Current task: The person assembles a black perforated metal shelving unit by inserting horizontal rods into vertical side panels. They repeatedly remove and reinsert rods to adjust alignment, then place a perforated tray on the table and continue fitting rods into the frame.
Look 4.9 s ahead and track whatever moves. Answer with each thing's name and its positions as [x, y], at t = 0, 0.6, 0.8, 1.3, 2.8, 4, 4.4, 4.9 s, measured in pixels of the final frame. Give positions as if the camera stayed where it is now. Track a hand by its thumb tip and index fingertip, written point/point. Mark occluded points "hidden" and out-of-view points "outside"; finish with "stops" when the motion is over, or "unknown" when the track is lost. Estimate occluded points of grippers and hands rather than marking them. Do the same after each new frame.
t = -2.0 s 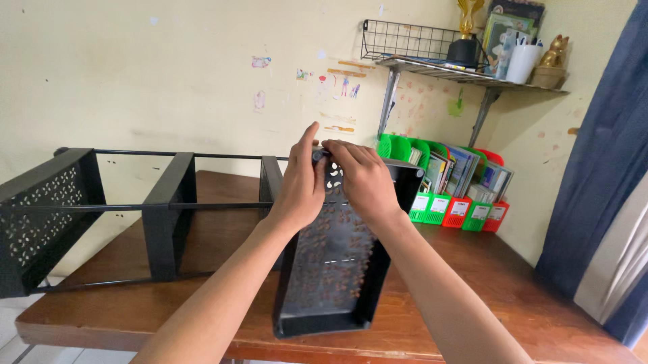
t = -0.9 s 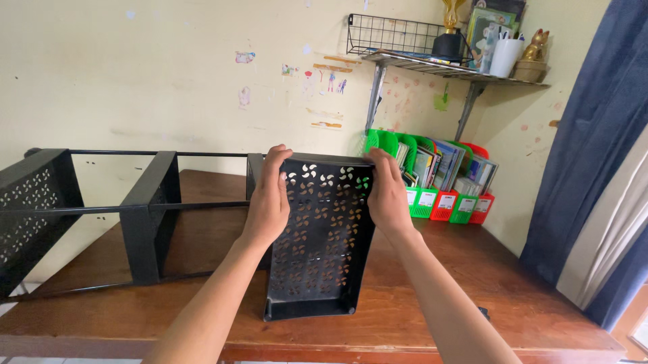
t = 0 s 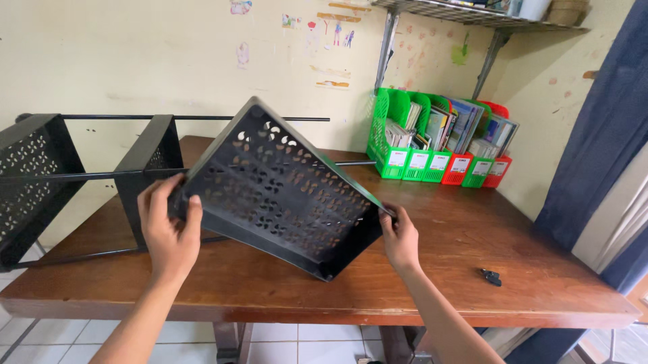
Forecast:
black perforated tray: [283, 192] [316, 231] [317, 233] [327, 247] [372, 260] [444, 235] [459, 230] [454, 229]
small black plastic connectors: [491, 277] [491, 277] [491, 277] [491, 277] [472, 252] hidden [543, 298] [539, 294]
left hand: [195, 199]/[182, 181] [236, 204]/[239, 182] [235, 223]/[223, 192] [251, 246]/[241, 223] [305, 247]/[300, 231] [388, 218]/[388, 203] [443, 234]/[440, 231] [452, 254]/[439, 260]
right hand: [383, 213]/[385, 206] [402, 204]/[407, 185] [395, 229]/[399, 223] [407, 241]/[414, 239] [457, 248]/[459, 247] [516, 252]/[525, 248] [540, 295]/[540, 277] [537, 296]/[529, 278]

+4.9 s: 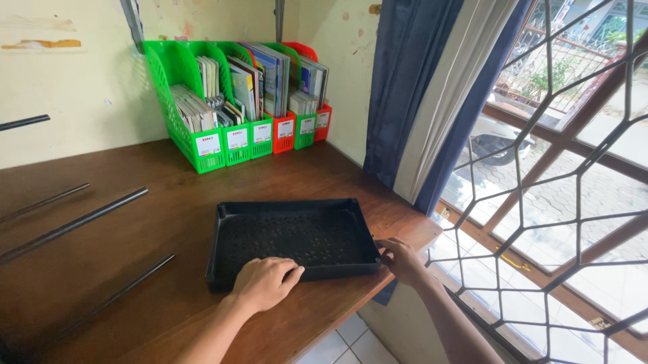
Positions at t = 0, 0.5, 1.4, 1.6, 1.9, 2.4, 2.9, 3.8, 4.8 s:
small black plastic connectors: [384, 252] [378, 244] [284, 230] [283, 239] [283, 240] [369, 227] [390, 261] [386, 255] [377, 236]
left hand: [301, 267]/[291, 275] [297, 261]/[292, 262] [281, 236]/[283, 228] [280, 243]/[281, 234] [280, 245]/[283, 238] [302, 238]/[301, 235] [382, 262]/[383, 260] [379, 256]/[382, 245] [368, 239]/[367, 227]
right hand: [383, 253]/[373, 239] [375, 242]/[371, 236] [294, 236]/[293, 226] [291, 241]/[289, 232] [290, 244]/[289, 234] [366, 225]/[368, 222] [389, 261]/[386, 253] [383, 263]/[386, 252] [378, 246]/[380, 238]

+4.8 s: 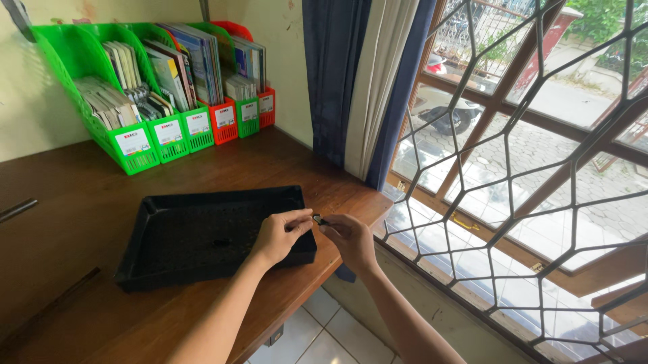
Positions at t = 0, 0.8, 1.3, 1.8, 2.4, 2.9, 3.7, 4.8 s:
black shelving unit: [40, 308] [40, 308] [40, 308] [40, 308] [40, 308] [40, 308] outside outside
small black plastic connectors: [319, 219] [227, 227] [206, 234] [212, 234] [209, 233] [195, 250] stops
left hand: [311, 223]/[310, 211] [217, 232]/[222, 222] [199, 233]/[201, 224] [206, 234]/[207, 228] [199, 232]/[202, 229] [58, 290]/[56, 284] outside outside
right hand: [323, 229]/[325, 220] [240, 226]/[240, 212] [216, 221]/[221, 225] [222, 226]/[224, 224] [222, 225]/[225, 220] [71, 275]/[72, 268] outside outside

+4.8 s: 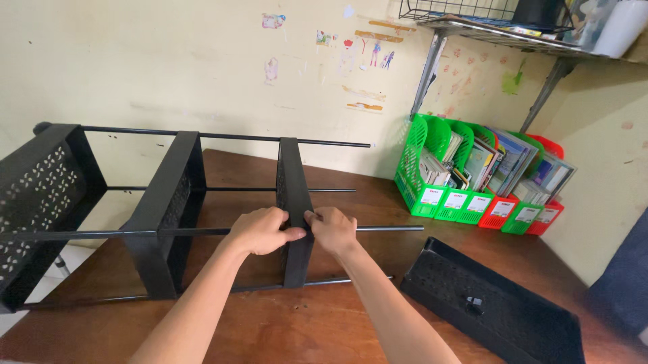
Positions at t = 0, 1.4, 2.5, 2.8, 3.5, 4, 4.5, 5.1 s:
black shelving unit: [167, 214] [170, 202] [172, 202] [171, 202] [166, 193] [160, 186] [166, 221] [159, 241]
black metal rod: [332, 190] [366, 121] [360, 123] [359, 124] [367, 118] [373, 119] [382, 187] [380, 244]
left hand: [304, 234]/[282, 236] [294, 284]/[294, 262] [318, 187]/[316, 140] [320, 184]/[316, 142] [315, 188]/[318, 147] [311, 210]/[311, 182] [291, 294]/[298, 275] [282, 332]/[286, 317]
right hand: [307, 213]/[314, 231] [313, 277]/[318, 277] [331, 167]/[341, 149] [328, 169]/[337, 151] [329, 174]/[338, 157] [322, 208]/[332, 194] [318, 294]/[316, 284] [307, 329]/[308, 319]

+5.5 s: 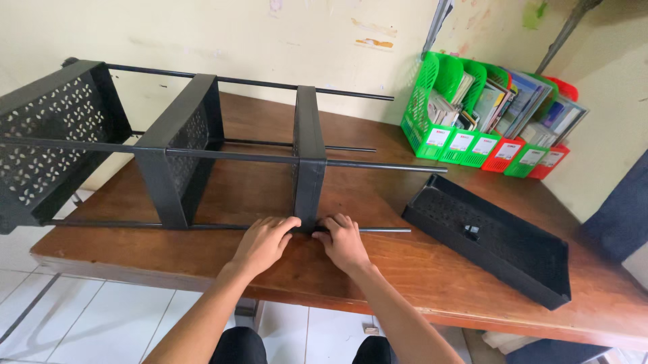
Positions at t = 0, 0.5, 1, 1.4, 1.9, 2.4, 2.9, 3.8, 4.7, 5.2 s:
black shelving unit: [180, 154] [182, 145] [190, 142] [194, 130] [193, 130] [193, 130] [196, 133] stops
black metal rod: [387, 167] [384, 159] [376, 154] [373, 149] [372, 155] [373, 154] [370, 158] stops
left hand: [291, 233]/[296, 223] [328, 166]/[321, 126] [319, 167]/[319, 139] [312, 163]/[312, 137] [314, 162]/[315, 138] [312, 163]/[314, 139] [312, 154]/[311, 139] [314, 155]/[313, 141] [312, 155]/[313, 142] [314, 156]/[313, 131]
right hand: [318, 234]/[321, 224] [339, 159]/[343, 143] [332, 154]/[332, 145] [319, 150]/[324, 143] [320, 155]/[329, 153] [321, 148]/[328, 157] [341, 154]/[351, 156] [346, 156]/[357, 156] [374, 167]/[390, 167] [357, 162]/[366, 156]

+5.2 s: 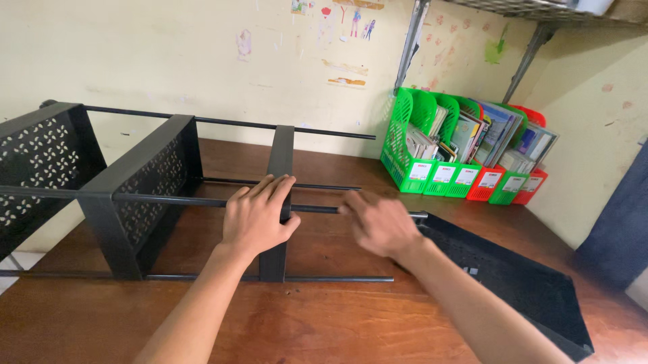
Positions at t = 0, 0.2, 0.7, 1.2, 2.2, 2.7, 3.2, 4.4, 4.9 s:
black metal rod: [359, 211] [361, 211] [365, 210] [365, 211] [360, 212] [360, 210] [357, 214] [330, 288] [317, 326]
left hand: [292, 209]/[288, 181] [289, 212]/[285, 180] [292, 218]/[292, 183] [293, 215]/[290, 190] [286, 209]/[288, 190] [291, 211]/[290, 202] [292, 212]/[285, 206] [269, 288]/[269, 275] [258, 327]/[259, 311]
right hand: [341, 214]/[351, 206] [293, 213]/[299, 201] [293, 212]/[303, 197] [294, 204]/[305, 214] [327, 210]/[344, 207] [336, 216]/[348, 198] [382, 208]/[393, 213] [378, 299]/[380, 285] [373, 329]/[380, 313]

